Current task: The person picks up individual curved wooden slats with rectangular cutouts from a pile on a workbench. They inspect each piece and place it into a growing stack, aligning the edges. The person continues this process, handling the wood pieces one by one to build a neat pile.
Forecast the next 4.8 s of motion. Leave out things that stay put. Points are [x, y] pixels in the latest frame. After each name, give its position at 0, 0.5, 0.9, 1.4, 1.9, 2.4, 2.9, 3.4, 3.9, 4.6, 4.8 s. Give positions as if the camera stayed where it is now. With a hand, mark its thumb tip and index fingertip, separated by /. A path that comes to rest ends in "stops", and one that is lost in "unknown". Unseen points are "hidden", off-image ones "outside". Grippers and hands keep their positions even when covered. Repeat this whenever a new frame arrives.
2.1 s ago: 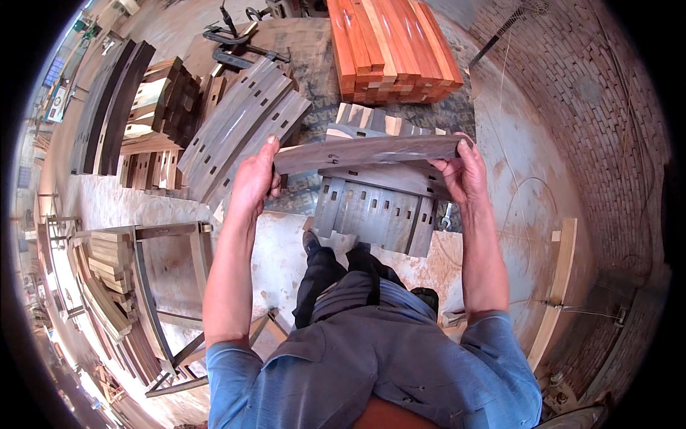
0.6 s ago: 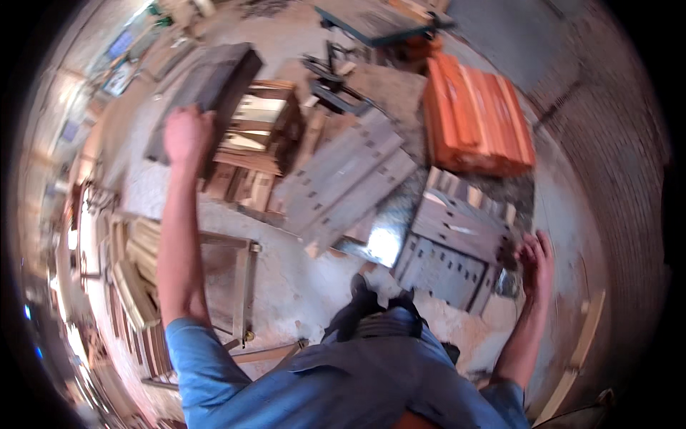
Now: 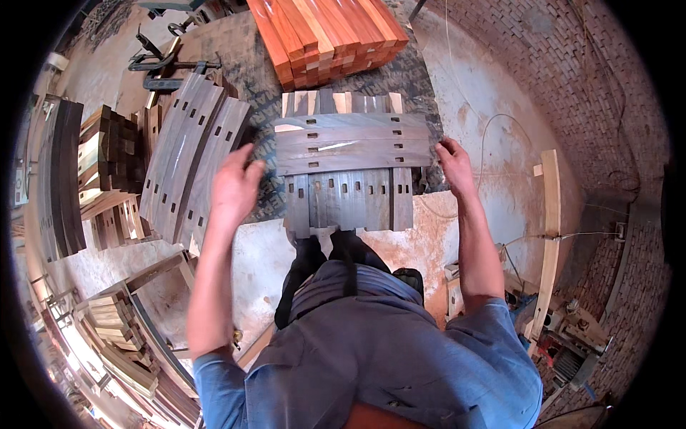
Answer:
curved grey wooden slat with cutouts: [354, 162] [352, 168] [346, 178] [279, 182] [222, 171] [210, 165] [207, 167] [204, 166] [203, 167] [199, 159] [199, 159]
left hand: [256, 162]/[249, 148] [284, 175]/[275, 167] [276, 224]/[265, 202] [234, 251]/[217, 231] [202, 245]/[183, 237] [193, 234]/[177, 229] [191, 240]/[169, 238] [189, 237]/[169, 237] [192, 236]/[170, 235] [218, 225]/[196, 214] [254, 221]/[237, 206]
right hand: [438, 146]/[439, 140] [432, 157]/[424, 155] [437, 145]/[428, 133] [349, 109]/[339, 99] [259, 96]/[260, 95] [239, 99]/[242, 85] [419, 108]/[413, 103] [443, 151]/[438, 149] [431, 147]/[426, 145] [423, 141]/[414, 147] [428, 146]/[417, 150]

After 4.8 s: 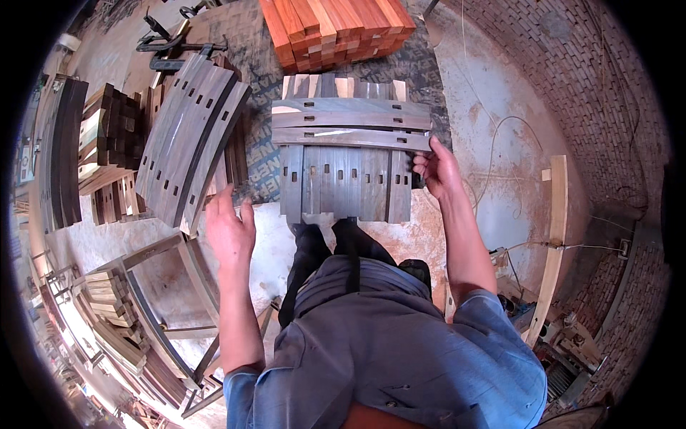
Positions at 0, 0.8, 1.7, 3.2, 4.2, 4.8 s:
curved grey slat with pale streak: [352, 137] [328, 177] [215, 137] [206, 142] [204, 143] [202, 148]
left hand: [245, 202]/[229, 186] [315, 208]/[307, 174] [201, 183]/[186, 171] [209, 183]/[187, 164] [211, 183]/[196, 166] [218, 174]/[204, 164]
right hand: [431, 138]/[420, 142] [447, 144]/[432, 130] [426, 155]/[417, 154] [426, 155]/[422, 151] [346, 129]/[351, 91] [345, 128]/[350, 92]

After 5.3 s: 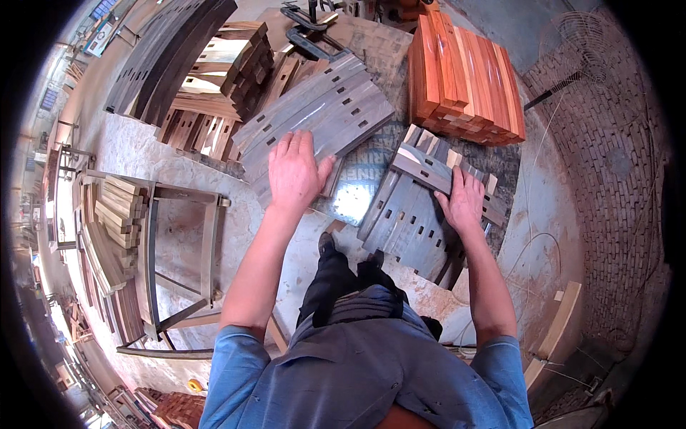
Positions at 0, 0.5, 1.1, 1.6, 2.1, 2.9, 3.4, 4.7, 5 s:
curved grey slat with pale streak: [330, 142] [330, 134] [329, 145] [329, 145] [329, 145] [334, 147] [342, 153] [300, 90] [296, 93]
left hand: [329, 157]/[307, 133] [326, 143]/[301, 120] [307, 116]/[288, 98] [304, 118]/[284, 94] [295, 186]/[301, 162] [304, 186]/[308, 159] [296, 191]/[302, 162] [280, 120]/[273, 88] [275, 123]/[269, 93]

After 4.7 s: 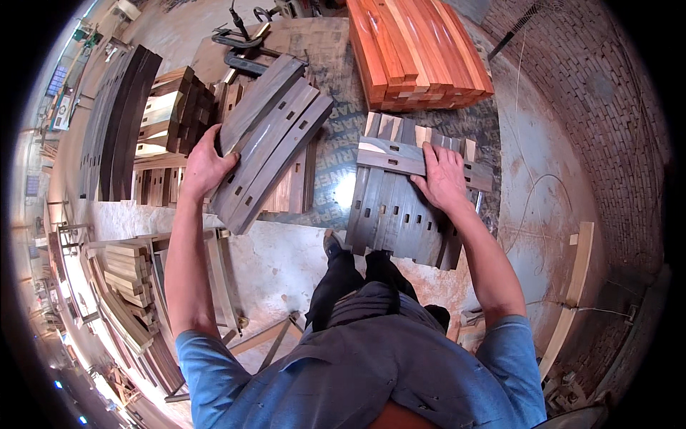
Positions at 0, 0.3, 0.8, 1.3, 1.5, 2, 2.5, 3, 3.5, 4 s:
curved grey slat with pale streak: [247, 116] [245, 120] [232, 133] [241, 118] stops
curved grey wooden slat with cutouts: [423, 167] [423, 167] [423, 167] [417, 164] [420, 164] [409, 234] [383, 229] [285, 165] [263, 145] [258, 141]
curved grey slat with pale tip: [426, 156] [426, 156] [426, 156] [418, 152] [423, 152] [405, 221] [379, 218] [270, 157] [249, 135] [244, 130]
left hand: [234, 155]/[219, 125] [231, 159]/[218, 131] [222, 196]/[200, 180] [237, 272]/[227, 260] [254, 264]/[246, 250] [358, 268]/[353, 227] [336, 273]/[323, 238] [270, 213]/[242, 183] [242, 186]/[215, 160] [238, 183]/[210, 159]
right hand: [416, 177]/[428, 144] [416, 177]/[426, 143] [424, 174]/[430, 139] [427, 177]/[429, 146] [427, 178]/[430, 148] [391, 244]/[382, 218] [358, 257]/[346, 236] [464, 231]/[473, 215] [471, 233]/[478, 223] [465, 227]/[472, 218]

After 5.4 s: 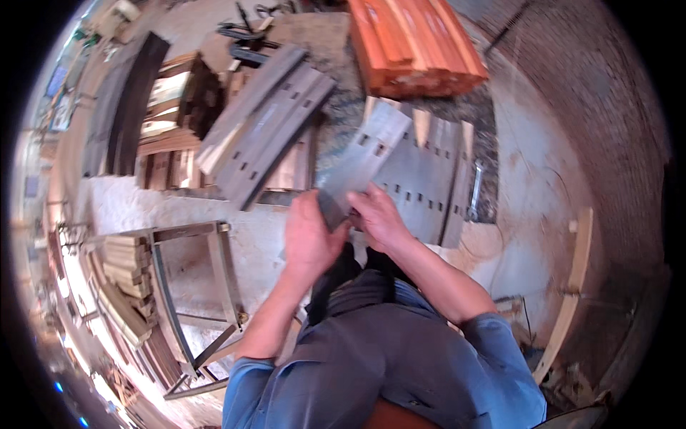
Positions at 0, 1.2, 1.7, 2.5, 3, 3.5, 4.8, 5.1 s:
curved grey wooden slat with cutouts: [359, 172] [356, 180] [345, 173] [329, 173] [370, 177] [374, 173] [360, 165] [342, 158]
curved grey slat with pale tip: [344, 164] [342, 173] [329, 165] [312, 168] [335, 168] [318, 172] [342, 159] [326, 150]
left hand: [345, 223]/[317, 192] [336, 213]/[339, 188] [353, 231]/[327, 187] [342, 219]/[316, 192] [358, 214]/[335, 190] [335, 209]/[320, 192] [347, 230]/[316, 180] [323, 210]/[296, 170]
right hand: [351, 192]/[344, 184] [369, 183]/[357, 179] [359, 183]/[352, 182] [420, 192]/[424, 181] [379, 185]/[376, 183] [379, 176]/[386, 176] [348, 194]/[344, 181] [327, 186]/[325, 169]

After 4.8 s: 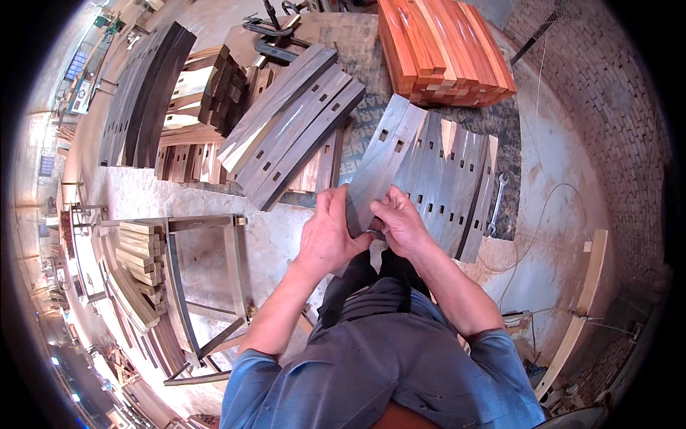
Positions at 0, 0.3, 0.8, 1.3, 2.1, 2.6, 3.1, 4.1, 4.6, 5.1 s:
curved grey wooden slat with cutouts: [384, 172] [366, 164] [316, 140] [301, 119] [306, 122] [312, 115] [305, 127] stops
curved grey slat with pale tip: [367, 164] [350, 154] [301, 129] [286, 109] [292, 111] [302, 104] [295, 117] stops
left hand: [368, 238]/[340, 185] [346, 216]/[321, 174] [298, 185]/[277, 149] [278, 157]/[261, 125] [288, 151]/[269, 121] [291, 156]/[274, 125] [312, 149]/[292, 121] [482, 279]/[492, 250] [389, 299]/[389, 270] [341, 351]/[360, 351]
right hand: [372, 201]/[368, 188] [351, 192]/[349, 175] [413, 185]/[417, 169] [473, 218]/[493, 210] [473, 213]/[481, 215] [468, 211]/[482, 206] [473, 205]/[487, 197] [475, 78]/[467, 83] [407, 89]/[396, 95] [415, 87]/[386, 86]

